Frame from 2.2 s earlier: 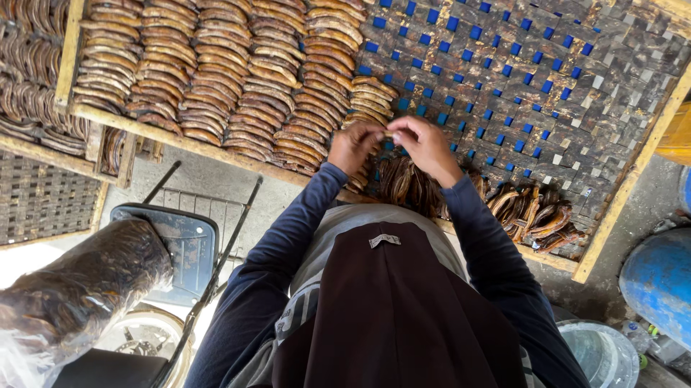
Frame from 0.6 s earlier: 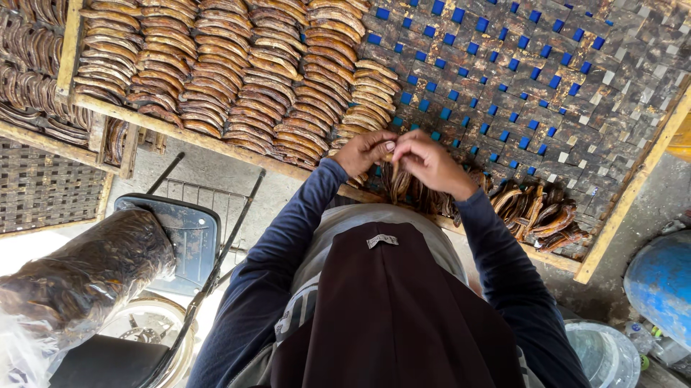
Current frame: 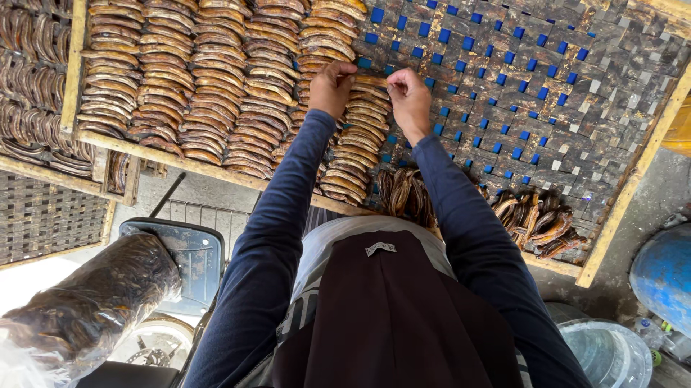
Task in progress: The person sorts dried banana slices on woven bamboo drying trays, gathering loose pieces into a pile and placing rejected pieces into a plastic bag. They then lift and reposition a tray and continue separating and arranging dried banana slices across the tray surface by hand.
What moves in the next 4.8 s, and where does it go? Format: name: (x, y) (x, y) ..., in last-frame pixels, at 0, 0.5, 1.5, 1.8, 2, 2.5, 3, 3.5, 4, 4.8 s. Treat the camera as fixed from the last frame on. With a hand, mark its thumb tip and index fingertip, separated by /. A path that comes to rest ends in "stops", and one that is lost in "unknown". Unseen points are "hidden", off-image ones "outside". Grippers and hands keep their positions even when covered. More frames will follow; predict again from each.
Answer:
dried banana slice: hidden hidden (396, 173) (398, 145) (386, 135) (368, 72) (369, 71) (369, 67) stops
left hand: (354, 76)/(354, 69) (353, 78)/(355, 70) (393, 173)/(397, 158) (395, 148)/(391, 141) (383, 138)/(379, 128) (354, 75)/(352, 66) (351, 80)/(352, 63) (351, 74)/(351, 63) (361, 142)/(361, 137) (395, 147)/(401, 146)
right hand: (389, 83)/(391, 80) (405, 95)/(401, 93) (401, 176)/(407, 164) (399, 155)/(404, 141) (393, 145)/(392, 131) (381, 81)/(382, 70) (390, 74)/(390, 66) (394, 72)/(389, 67) (404, 199)/(393, 189) (406, 153)/(404, 146)

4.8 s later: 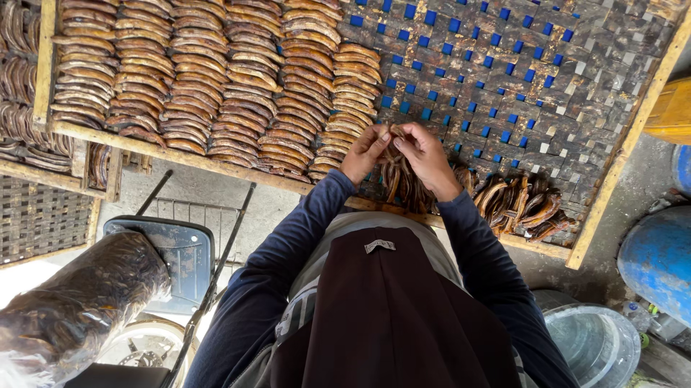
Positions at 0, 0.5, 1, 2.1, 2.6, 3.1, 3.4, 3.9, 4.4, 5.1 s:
dried banana slice: (394, 131) (394, 90) (362, 45) (362, 48) (362, 48) (362, 48) (362, 48) (362, 48) hidden hidden
dried banana slice: hidden (370, 133) (337, 134) (347, 97) (349, 83) (364, 38) (362, 45) stops
dried banana slice: hidden hidden hidden hidden hidden hidden hidden (331, 62) (347, 61) (371, 37)
dried banana slice: hidden hidden hidden hidden hidden hidden hidden hidden (328, 34) (343, 21)
left hand: (384, 136)/(390, 135) (364, 117)/(373, 113) (335, 129)/(343, 123) (339, 85)/(346, 90) (356, 96)/(355, 90) (351, 37)/(344, 29) (344, 46)/(343, 39) (333, 36)/(333, 28) (349, 41)/(348, 32) (359, 36)/(356, 17)
right hand: (395, 141)/(393, 134) (405, 94)/(401, 90) (372, 38)/(371, 32) (354, 112)/(359, 89) (358, 84)/(360, 78) (384, 44)/(386, 37) (383, 55)/(385, 50) (396, 56)/(395, 49) (360, 48)/(358, 36) (392, 43)/(395, 36)

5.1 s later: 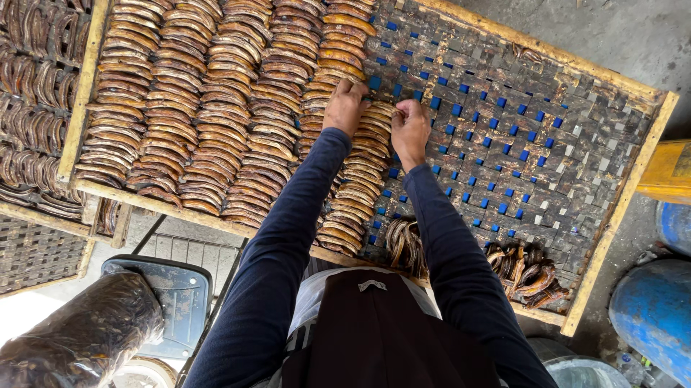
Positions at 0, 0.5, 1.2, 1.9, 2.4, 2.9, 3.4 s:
dried banana slice: (358, 100) (368, 93) (377, 102) stops
dried banana slice: hidden hidden hidden hidden (386, 207) (363, 200) (377, 181)
left hand: (368, 103)/(366, 87) (345, 101)/(346, 91) (358, 107)/(359, 98) (371, 209)/(373, 201) (387, 216)/(388, 195) (361, 192)/(358, 175) (375, 199)/(372, 187)
right hand: (397, 109)/(401, 104) (379, 96)/(382, 90) (400, 104)/(404, 96) (395, 225)/(395, 216) (391, 204)/(395, 193) (382, 214)/(374, 208) (378, 195)/(383, 183)

